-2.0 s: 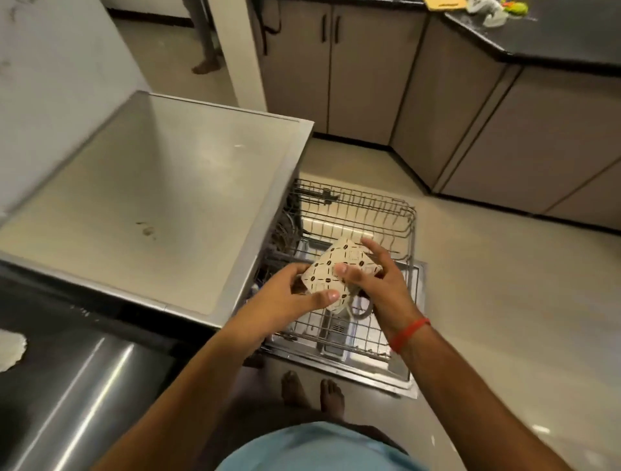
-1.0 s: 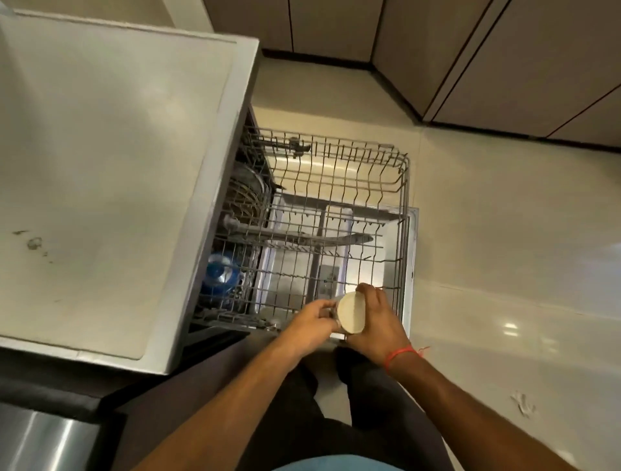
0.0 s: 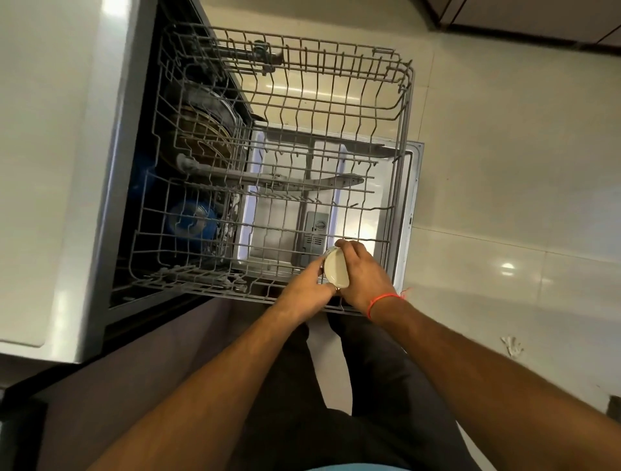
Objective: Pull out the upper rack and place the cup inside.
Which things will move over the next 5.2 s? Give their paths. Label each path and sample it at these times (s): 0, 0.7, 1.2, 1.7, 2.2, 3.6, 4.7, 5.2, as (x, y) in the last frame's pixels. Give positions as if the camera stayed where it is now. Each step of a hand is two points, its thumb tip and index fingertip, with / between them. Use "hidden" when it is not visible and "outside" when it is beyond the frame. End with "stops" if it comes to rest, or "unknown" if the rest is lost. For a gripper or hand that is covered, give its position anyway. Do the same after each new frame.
red floral mug: hidden hidden outside outside outside outside (179, 280) (273, 266)
left hand: (344, 288)/(335, 258) (293, 305)/(270, 259) outside outside outside unknown
right hand: (336, 290)/(339, 240) (309, 284)/(317, 214) outside outside outside unknown

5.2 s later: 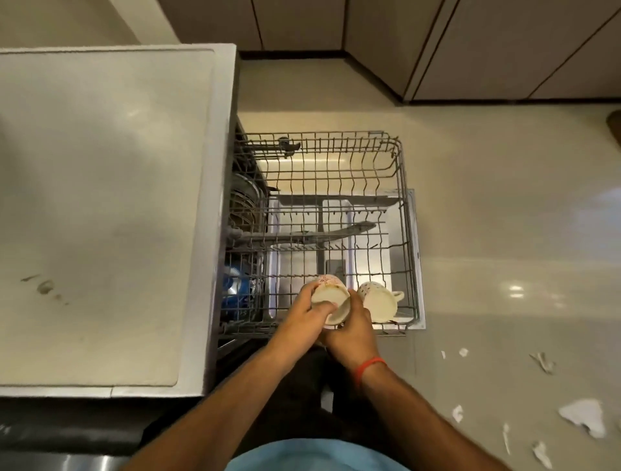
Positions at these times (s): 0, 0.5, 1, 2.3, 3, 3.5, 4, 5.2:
red floral mug: outside outside outside outside outside outside outside (128, 296)
left hand: (332, 305)/(331, 283) (337, 299)/(338, 289) (335, 305)/(333, 290) outside outside outside outside outside
right hand: (304, 326)/(336, 289) (318, 312)/(343, 290) (321, 317)/(344, 289) outside outside outside outside (62, 381)/(64, 275)

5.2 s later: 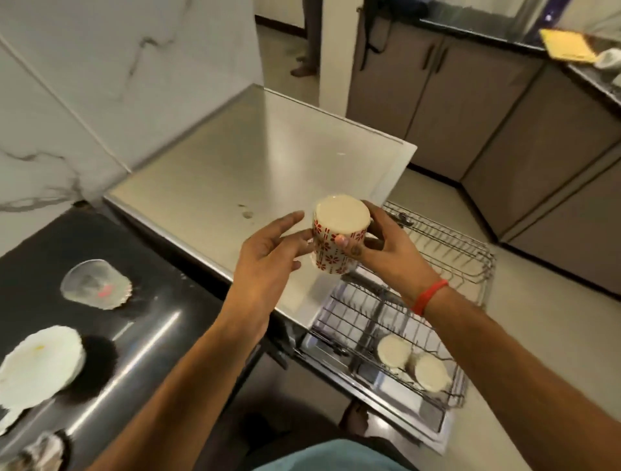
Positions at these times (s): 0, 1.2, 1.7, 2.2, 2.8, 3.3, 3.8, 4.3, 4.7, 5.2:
red floral mug: (340, 233) (364, 325) (358, 328) stops
white scalloped bowl: (41, 365) (41, 365) (41, 365) (41, 365) (41, 365) (41, 365) (41, 365) (37, 365) (61, 367) (198, 340)
left hand: (301, 234)/(302, 209) (368, 318)/(367, 317) (364, 318)/(359, 323) (380, 294)/(366, 283) (340, 280)/(327, 262) (84, 357)/(76, 328) outside outside (5, 387)/outside (162, 351)/(180, 336)
right hand: (338, 240)/(350, 201) (355, 330)/(376, 319) (348, 324)/(370, 323) (376, 317)/(393, 307) (369, 282)/(373, 260) (150, 328)/(155, 293) (25, 365)/(39, 326) (29, 376)/(37, 348) (50, 367)/(58, 343) (194, 356)/(217, 311)

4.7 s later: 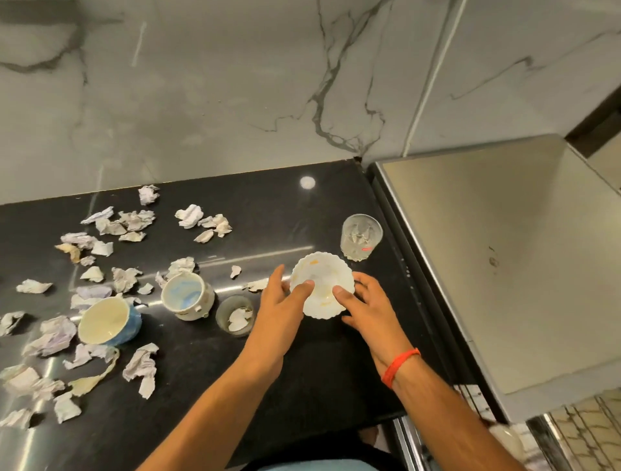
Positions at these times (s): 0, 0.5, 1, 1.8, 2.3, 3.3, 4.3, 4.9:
white scalloped bowl: (322, 285) (445, 360) outside outside outside outside outside outside
left hand: (311, 280)/(291, 261) (447, 359)/(454, 353) outside outside outside outside outside outside/(595, 458)
right hand: (335, 287)/(345, 272) (475, 389)/(497, 360) outside outside outside outside outside outside

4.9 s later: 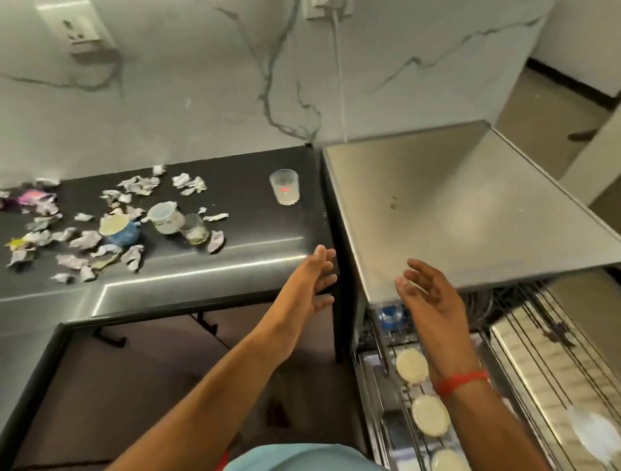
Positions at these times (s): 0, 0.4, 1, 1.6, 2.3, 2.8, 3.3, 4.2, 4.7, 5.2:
clear cut-glass tumbler: (285, 186) (285, 186) (285, 186) (283, 184) (322, 223) (405, 329) (535, 418) (538, 435) (528, 442) (528, 443)
left hand: (325, 251)/(338, 250) (244, 214)/(264, 220) (231, 185)/(246, 200) (224, 185)/(233, 193) (306, 206)/(324, 223) (398, 306)/(403, 325) (558, 438)/(560, 393) (531, 434)/(556, 415) (516, 432)/(534, 424) (522, 440)/(535, 434)
right hand: (398, 281)/(404, 262) (293, 239)/(300, 223) (267, 193)/(293, 177) (267, 190)/(285, 175) (292, 217)/(324, 206) (383, 327)/(421, 317) (517, 439)/(574, 420) (521, 425)/(568, 443) (515, 434)/(549, 448) (513, 439)/(550, 450)

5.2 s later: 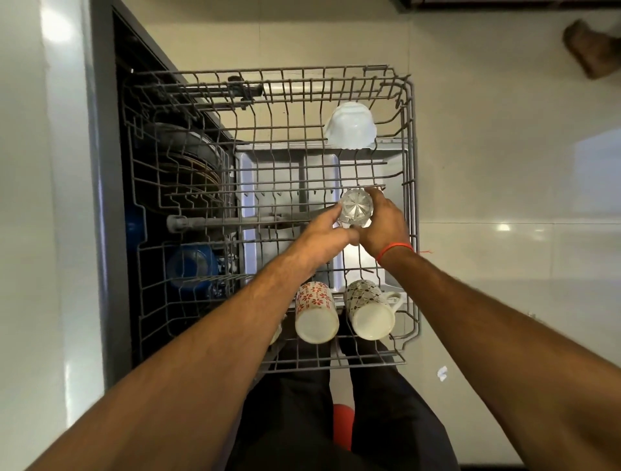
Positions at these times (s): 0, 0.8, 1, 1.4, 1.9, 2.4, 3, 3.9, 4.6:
left hand: (359, 243)/(351, 209) (372, 424)/(301, 344) outside unknown
right hand: (351, 229)/(364, 191) (368, 363)/(388, 284) outside/(294, 404) outside outside outside outside outside outside

